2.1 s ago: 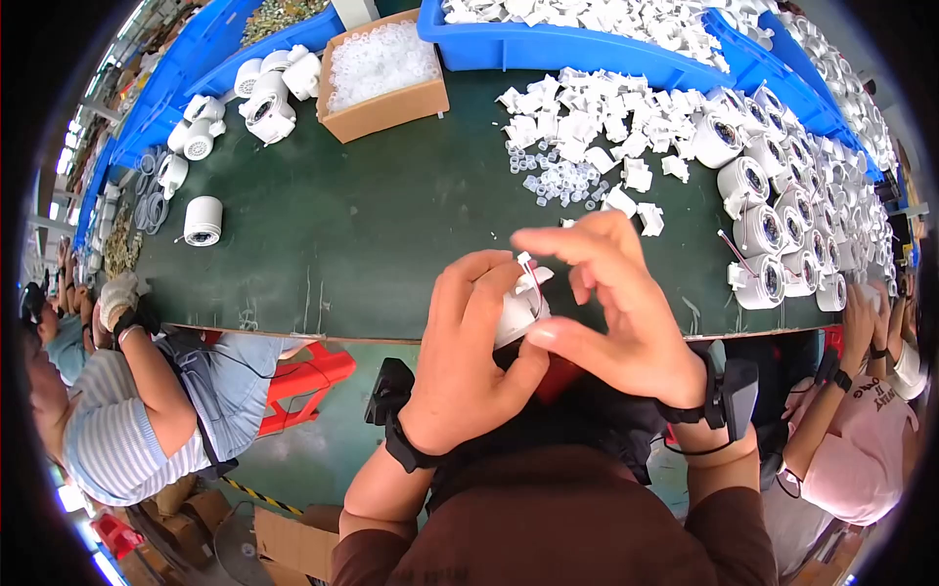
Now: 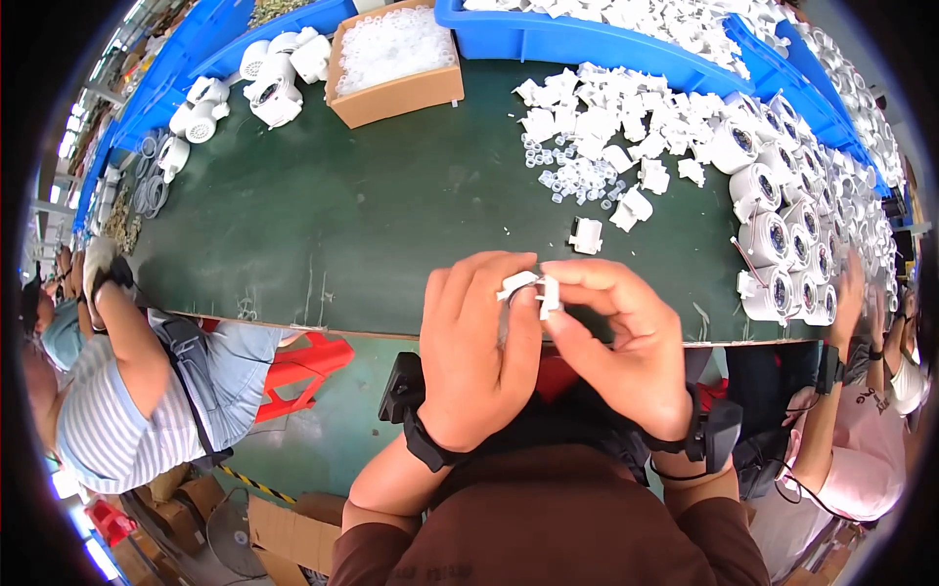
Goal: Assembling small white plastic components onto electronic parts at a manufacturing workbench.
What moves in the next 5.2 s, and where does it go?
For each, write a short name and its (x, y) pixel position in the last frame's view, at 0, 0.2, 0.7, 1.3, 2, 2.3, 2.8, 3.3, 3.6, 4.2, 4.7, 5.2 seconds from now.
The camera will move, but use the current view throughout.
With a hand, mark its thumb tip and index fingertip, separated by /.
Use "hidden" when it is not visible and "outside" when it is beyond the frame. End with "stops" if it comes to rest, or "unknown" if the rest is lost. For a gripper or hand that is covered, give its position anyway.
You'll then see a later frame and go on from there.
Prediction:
white camera housing with wire: (508, 315) (506, 312) (502, 307) (498, 300) (525, 310) (525, 314) (514, 318) (327, 218) (269, 157) stops
white camera housing with wire: (766, 293) (766, 293) (766, 293) (766, 293) (766, 293) (766, 293) (766, 293) (766, 293) (766, 293) (766, 293) (733, 286) (547, 285)
small white plastic cover: (549, 296) (545, 295) (543, 292) (510, 284) (543, 292) (539, 297) (535, 293) (346, 188) (279, 128) stops
small white plastic cover: hidden hidden hidden hidden (674, 206) (674, 206) (674, 206) (674, 206) (687, 200) (646, 194) stops
left hand: (518, 295)/(519, 264) (519, 302)/(524, 256) (556, 312)/(546, 265) (511, 294)/(509, 261) (525, 307)/(524, 277) (523, 307)/(522, 277) (521, 305)/(521, 286) (413, 248)/(372, 191) (493, 287)/(485, 232) (606, 270)/(604, 222) (629, 290)/(634, 247) (580, 296)/(570, 239)
right hand: (561, 329)/(555, 272) (546, 329)/(542, 273) (547, 323)/(558, 275) (650, 218)/(648, 199) (570, 294)/(559, 277) (546, 290)/(539, 277) (549, 285)/(538, 274) (670, 221)/(706, 193) (693, 213)/(707, 190) (713, 255)/(731, 241) (736, 312)/(768, 272) (572, 345)/(594, 261)

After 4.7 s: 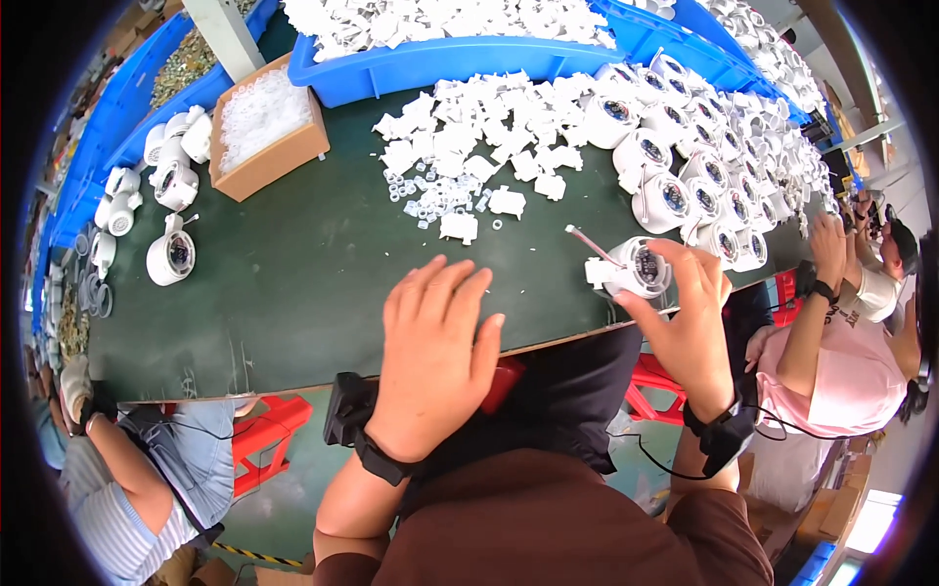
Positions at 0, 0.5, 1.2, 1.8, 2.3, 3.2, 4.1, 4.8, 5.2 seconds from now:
white camera housing with wire: (637, 268) (426, 323) (404, 348) (400, 356) (416, 378) (380, 359) (377, 373) (379, 375) (365, 386)
small white plastic cover: (506, 202) (506, 202) (506, 202) (499, 211) (442, 312) (399, 345) (391, 351) (394, 354) (380, 363)
left hand: (487, 318)/(481, 274) (420, 344)/(396, 292) (379, 346)/(380, 332) (390, 342)/(392, 336) (392, 356)/(402, 346) (369, 373)/(364, 330) (388, 366)/(380, 337) (401, 359)/(383, 341) (399, 366)/(375, 346)
right hand: (628, 302)/(654, 252) (438, 386)/(428, 306) (403, 352)/(396, 336) (502, 235)/(487, 215) (435, 338)/(416, 295) (394, 382)/(376, 332) (436, 338)/(423, 325) (422, 351)/(400, 340) (398, 354)/(389, 340)

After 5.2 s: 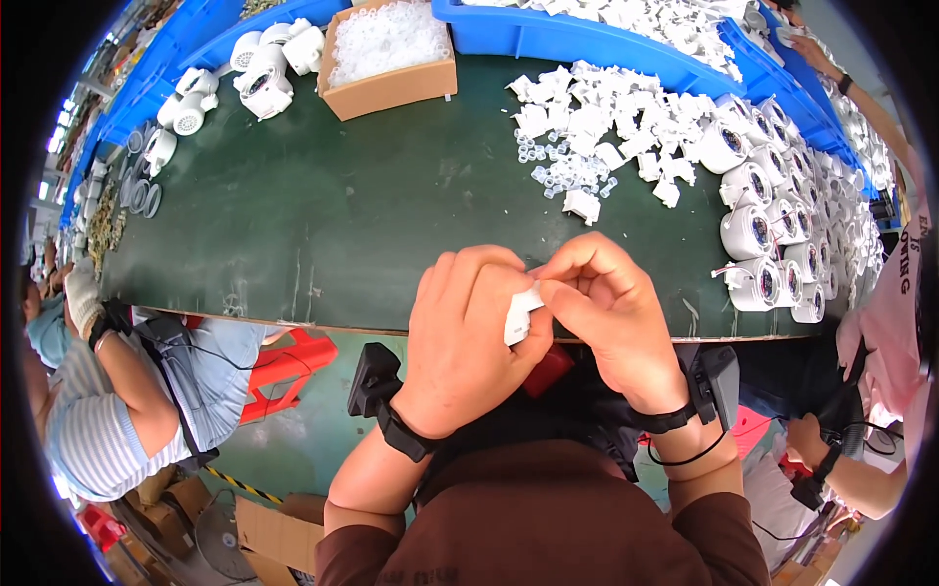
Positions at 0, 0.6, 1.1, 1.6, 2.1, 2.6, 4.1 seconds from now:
white camera housing with wire: (519, 318) (520, 312) (277, 140) stops
white camera housing with wire: (754, 284) (754, 284) (776, 269) (659, 293) (599, 281) (579, 281) (535, 309)
small white plastic cover: (528, 299) (543, 296) (318, 112) hidden hidden hidden hidden
small white plastic cover: (581, 205) (581, 205) (581, 205) (581, 205) (581, 205) (581, 205) (586, 305)
left hand: (530, 310)/(529, 279) (524, 308)/(531, 295) (399, 242)/(358, 187) (616, 335)/(601, 274) (577, 301)/(576, 248) (550, 275)/(558, 260) (533, 285)/(534, 264)
right hand: (544, 294)/(541, 278) (552, 284)/(541, 277) (757, 272)/(796, 243) (613, 323)/(664, 261) (591, 293)/(593, 226) (583, 285)/(587, 267) (592, 331)/(588, 274)

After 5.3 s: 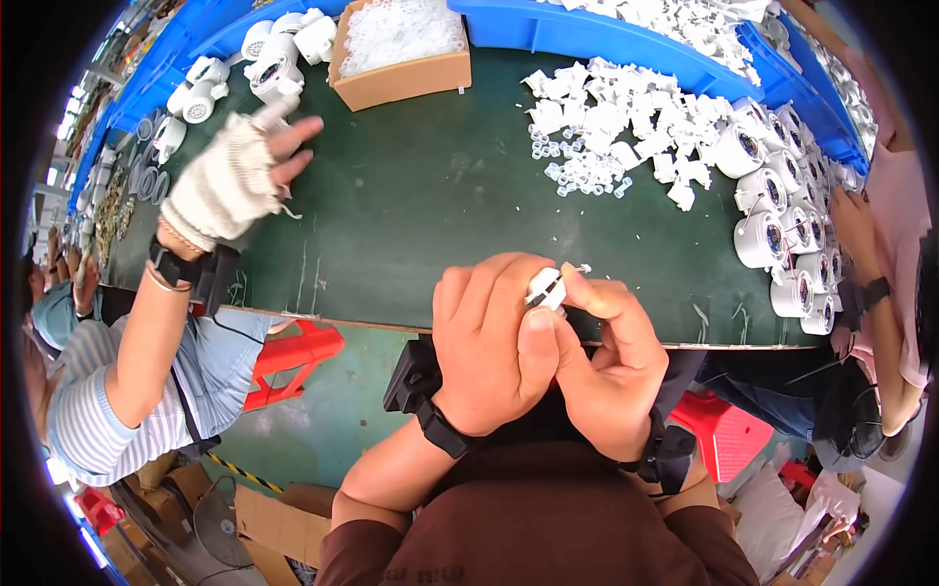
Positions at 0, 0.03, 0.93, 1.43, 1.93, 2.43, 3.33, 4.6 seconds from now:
white camera housing with wire: (537, 293) (537, 293) (521, 289) (519, 304) (545, 292) (550, 304) (544, 315) (266, 136)
white camera housing with wire: (760, 239) (760, 239) (760, 239) (760, 239) (760, 239) (760, 239) (760, 239) (735, 268)
small white plastic cover: (553, 292) (553, 293) (534, 282) (547, 281) (570, 271) (566, 287) (553, 300) (279, 103)
left hand: (551, 310)/(544, 268) (552, 310)/(545, 268) (529, 305)/(532, 271) (543, 298)/(553, 262) (572, 288)/(581, 254) (555, 307)/(570, 274) (556, 311)/(559, 280) (542, 289)/(549, 237)
right hand: (544, 330)/(562, 276) (544, 330)/(564, 276) (535, 318)/(540, 274) (578, 308)/(576, 282) (633, 191)/(635, 178) (630, 192)/(628, 180) (571, 291)/(572, 283) (709, 285)/(753, 231)

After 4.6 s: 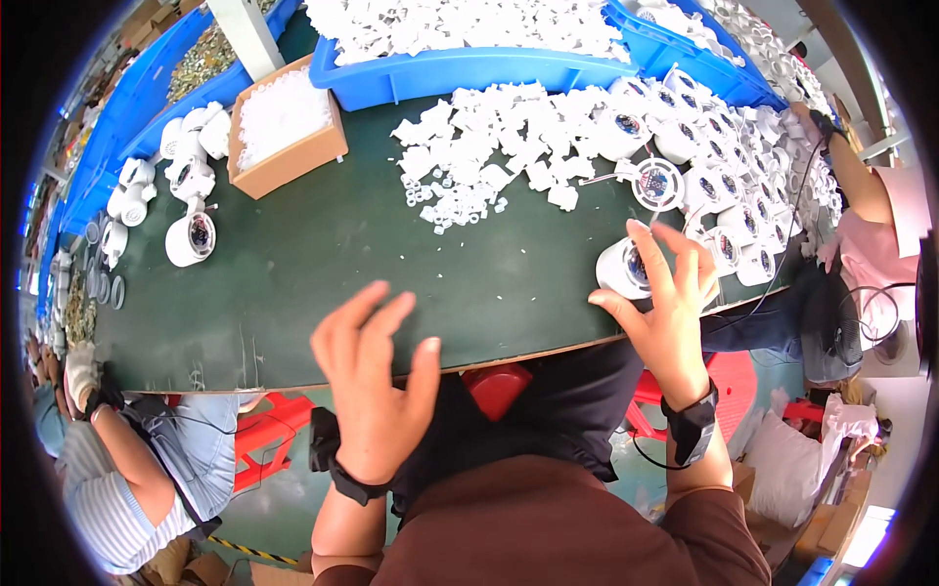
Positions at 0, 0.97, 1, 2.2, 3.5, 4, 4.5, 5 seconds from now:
white camera housing with wire: (628, 268) (426, 368) (423, 368) (418, 377) (373, 370) (383, 384) (402, 375) (409, 372)
small white plastic cover: (563, 196) (563, 196) (563, 196) (563, 196) (425, 337) (410, 354) (425, 343) (423, 350)
left hand: (417, 347)/(404, 302) (448, 357)/(441, 333) (445, 355)/(440, 335) (429, 351)/(428, 338) (389, 375)/(386, 332) (405, 372)/(391, 341) (416, 359)/(406, 331) (424, 360)/(410, 334)
right hand: (602, 293)/(636, 227) (471, 361)/(457, 351) (472, 358)/(460, 348) (557, 244)/(549, 224) (410, 379)/(393, 331) (418, 384)/(396, 348) (489, 230)/(485, 221) (443, 348)/(430, 338)

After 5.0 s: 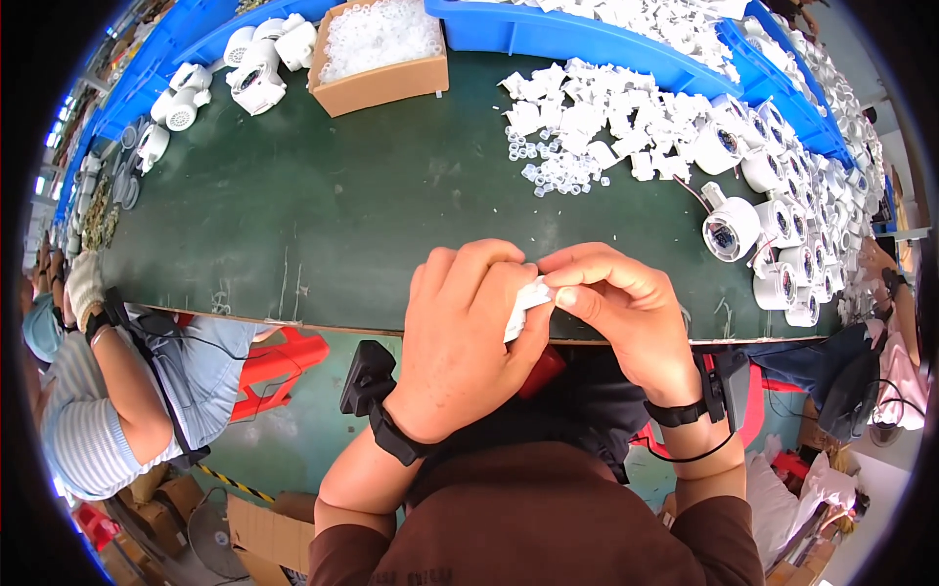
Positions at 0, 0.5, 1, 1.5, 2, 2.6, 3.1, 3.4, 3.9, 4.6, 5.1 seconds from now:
white camera housing with wire: (519, 314) (511, 314) (498, 308) (260, 158) stops
white camera housing with wire: (731, 229) (731, 229) (731, 229) (714, 233) (544, 284) (525, 298) (526, 302) (519, 308) (522, 306) (526, 340) (503, 308)
small white plastic cover: (533, 294) (520, 298) (531, 287) (260, 122) stops
small white plastic cover: hidden hidden hidden hidden (674, 159) (674, 159) (674, 159) (674, 159) (665, 179) (588, 306) (560, 304)
left hand: (529, 305)/(529, 273) (524, 304)/(524, 281) (516, 296)/(521, 279) (472, 285)/(474, 237) (571, 307)/(560, 242) (545, 299)/(543, 267) (546, 290)/(547, 271) (542, 282)/(540, 267) (542, 288)/(542, 275) (547, 316)/(553, 301) (518, 293)/(517, 268)
right hand: (560, 295)/(551, 282) (545, 283)/(535, 268) (557, 290)/(543, 279) (723, 250)/(741, 209) (586, 315)/(578, 258) (583, 301)/(580, 281) (575, 282)/(573, 274) (621, 231)/(620, 216) (653, 192)/(653, 158) (581, 321)/(567, 276) (547, 326)/(545, 262)

